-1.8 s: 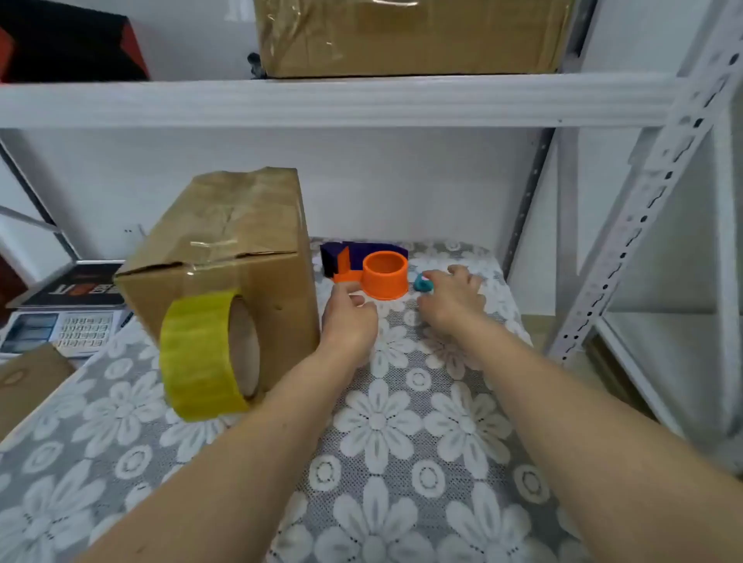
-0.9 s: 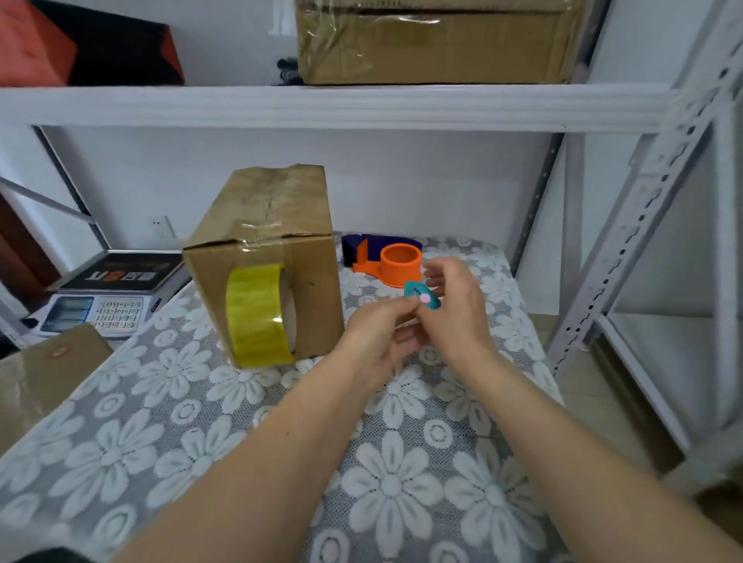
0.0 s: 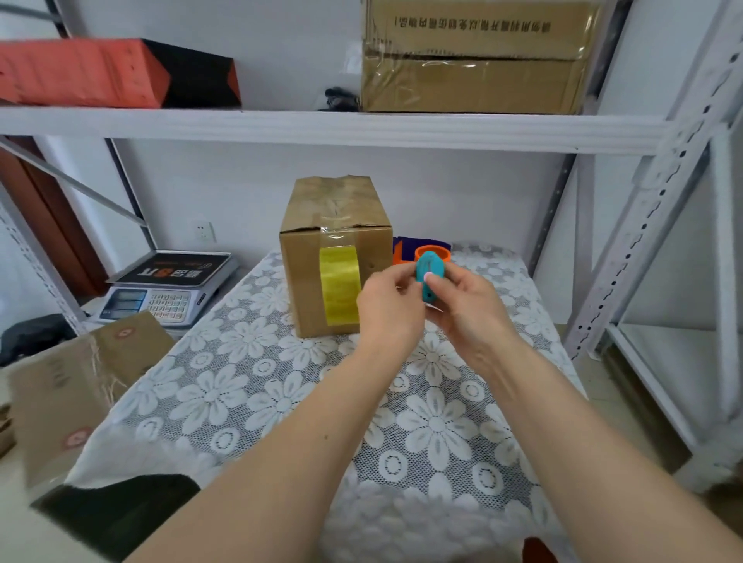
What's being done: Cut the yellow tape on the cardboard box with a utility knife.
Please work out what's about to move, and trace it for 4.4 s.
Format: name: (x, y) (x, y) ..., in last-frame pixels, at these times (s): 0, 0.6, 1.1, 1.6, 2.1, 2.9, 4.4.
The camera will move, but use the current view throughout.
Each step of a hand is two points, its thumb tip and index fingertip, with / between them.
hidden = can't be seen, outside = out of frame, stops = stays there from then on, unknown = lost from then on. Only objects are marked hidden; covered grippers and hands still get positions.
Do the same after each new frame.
small teal utility knife: (430, 276) (400, 258) (391, 230) (344, 221) (352, 220) (353, 232) (342, 237)
left hand: (412, 279)/(423, 260) (307, 267)/(305, 257) (344, 247)/(365, 262) (348, 256)/(365, 272) (346, 245)/(359, 258) (343, 252)/(347, 267) (343, 252)/(349, 261)
right hand: (427, 278)/(415, 263) (401, 252)/(393, 247) (379, 218)/(376, 224) (329, 213)/(338, 220) (338, 219)/(345, 222) (346, 235)/(351, 233) (337, 237)/(342, 235)

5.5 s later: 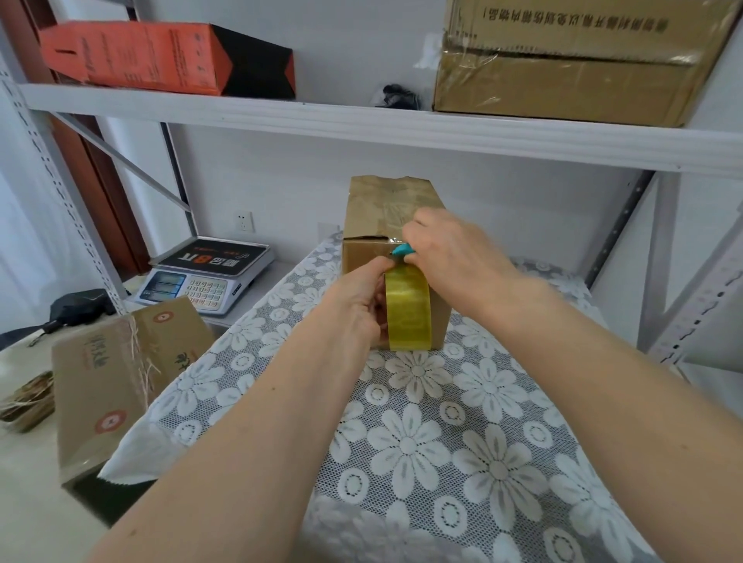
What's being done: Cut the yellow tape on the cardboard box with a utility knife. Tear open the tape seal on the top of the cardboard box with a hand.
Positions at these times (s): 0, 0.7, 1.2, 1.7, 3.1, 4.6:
yellow tape roll: (407, 308) (407, 306) (408, 305) (397, 337) (448, 379) (448, 379)
small teal utility knife: (403, 250) (405, 248) (422, 249) (449, 235) (504, 377) (504, 377)
left hand: (409, 266)/(404, 276) (406, 269)/(396, 279) (403, 273)/(395, 278) (403, 300)/(404, 303) (414, 266)/(415, 232) (390, 218)/(391, 242)
right hand: (409, 246)/(412, 249) (415, 242)/(413, 244) (433, 241)/(428, 244) (439, 234)/(450, 235) (499, 288)/(495, 272) (409, 240)/(407, 230)

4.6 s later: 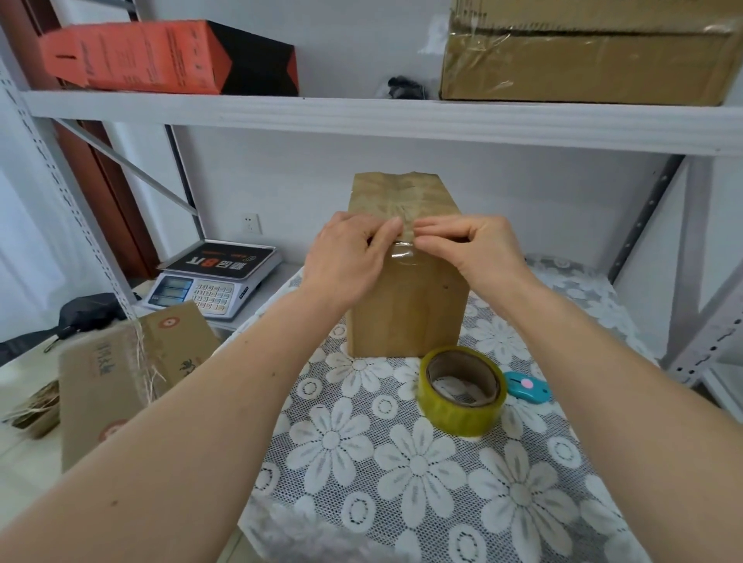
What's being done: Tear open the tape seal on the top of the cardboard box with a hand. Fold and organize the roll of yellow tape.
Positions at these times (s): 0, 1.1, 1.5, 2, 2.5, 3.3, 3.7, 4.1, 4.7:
left hand: (394, 215)/(396, 241) (411, 277)/(399, 224) (412, 277)/(400, 224) (416, 275)/(403, 223) (412, 274)/(398, 224) (392, 249)/(397, 219) (416, 256)/(408, 231) (403, 373)/(426, 381) (479, 433)/(474, 385)
right hand: (416, 239)/(414, 228) (376, 248)/(410, 232) (386, 251)/(408, 236) (435, 253)/(421, 228) (384, 250)/(413, 238) (454, 251)/(430, 229) (537, 281)/(499, 267) (595, 408)/(552, 423) (539, 403)/(516, 379)

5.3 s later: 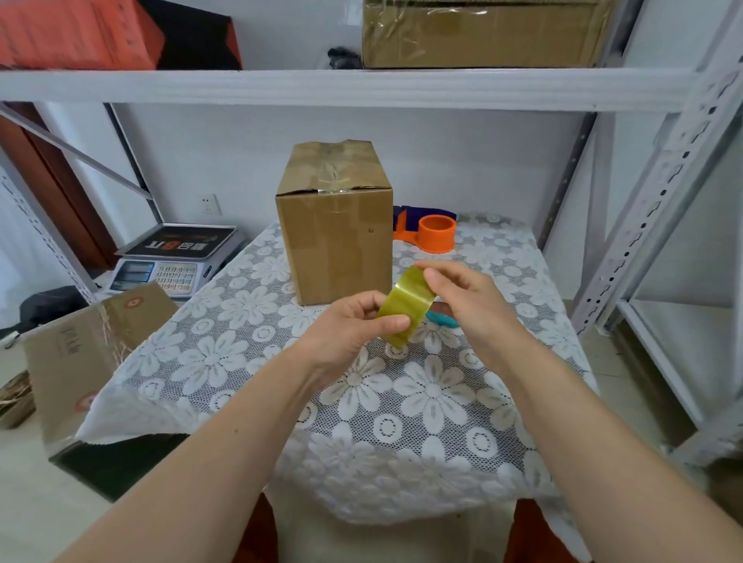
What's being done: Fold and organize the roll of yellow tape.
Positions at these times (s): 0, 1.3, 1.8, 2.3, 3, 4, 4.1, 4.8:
yellow tape roll: (406, 305) (421, 299) (440, 282) (423, 272) (425, 282) (411, 287) stops
left hand: (410, 329)/(404, 321) (427, 309)/(440, 280) (435, 300)/(416, 281) (419, 297)/(419, 282) (426, 314)/(426, 298) (405, 309)/(404, 295) (404, 308)/(404, 296) (397, 296)/(402, 295)
right hand: (425, 272)/(412, 263) (438, 268)/(423, 283) (452, 260)/(427, 270) (439, 256)/(408, 262) (443, 281)/(428, 300) (436, 286)/(444, 263) (431, 286)/(441, 266) (448, 289)/(439, 273)

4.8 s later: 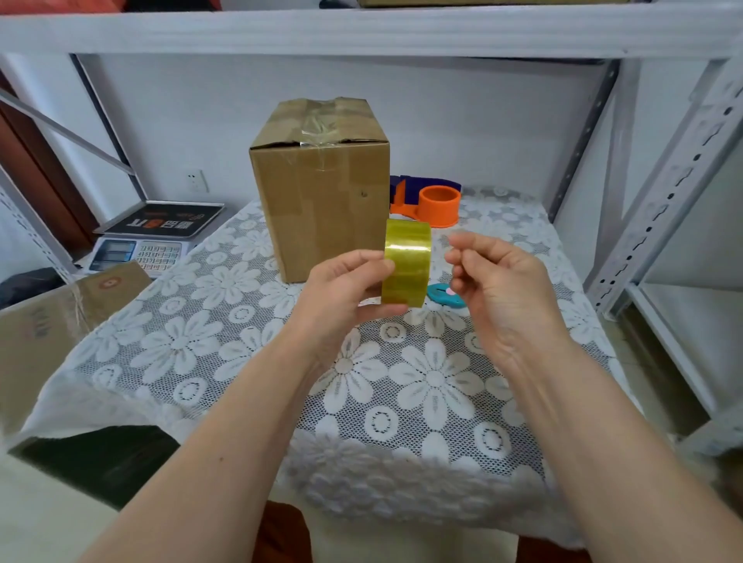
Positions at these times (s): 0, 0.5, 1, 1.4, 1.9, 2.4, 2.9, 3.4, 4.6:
yellow tape roll: (406, 263) (421, 272) (426, 271) (423, 268) (426, 267) (428, 265) (429, 276) (429, 273) (429, 263)
left hand: (393, 268)/(399, 268) (405, 267)/(422, 267) (405, 280)/(430, 273) (403, 283)/(423, 273) (403, 281)/(421, 274) (406, 281)/(433, 269) (417, 274)/(435, 274) (413, 267)/(426, 273) (399, 265)/(427, 269)
right hand: (454, 260)/(444, 241) (460, 227)/(426, 250) (441, 236)/(400, 249) (438, 237)/(397, 248) (443, 233)/(402, 243) (446, 232)/(405, 242) (450, 236)/(409, 245) (453, 235)/(418, 238) (448, 235)/(410, 234)

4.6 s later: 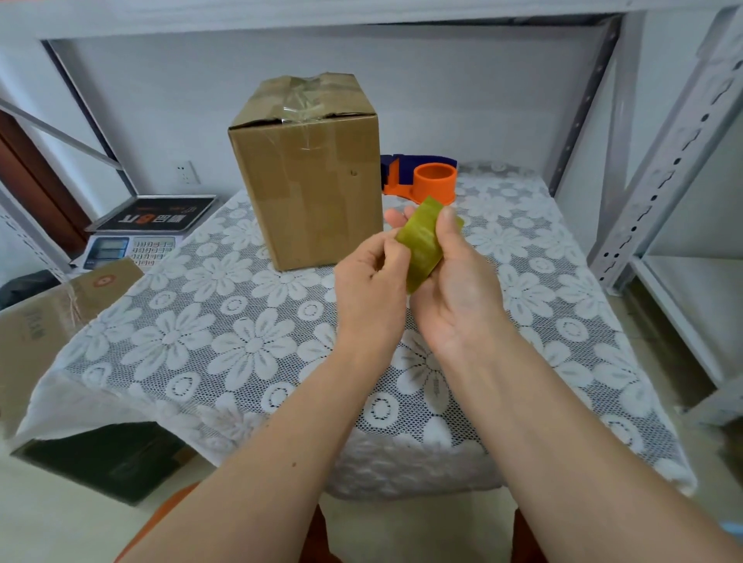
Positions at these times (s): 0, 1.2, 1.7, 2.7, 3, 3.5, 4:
yellow tape roll: (424, 241) (424, 239) (424, 237) (430, 236) (434, 238) (430, 237) (397, 232)
left hand: (393, 245)/(422, 248) (397, 236)/(425, 240) (405, 249)/(432, 237) (433, 258)/(434, 228) (412, 251)/(424, 229) (409, 233)/(436, 234) (384, 230)/(393, 228)
right hand: (443, 211)/(403, 211) (446, 208)/(406, 206) (444, 203)/(402, 207) (454, 200)/(414, 202) (452, 202)/(415, 204) (449, 198)/(412, 204) (442, 197)/(439, 205)

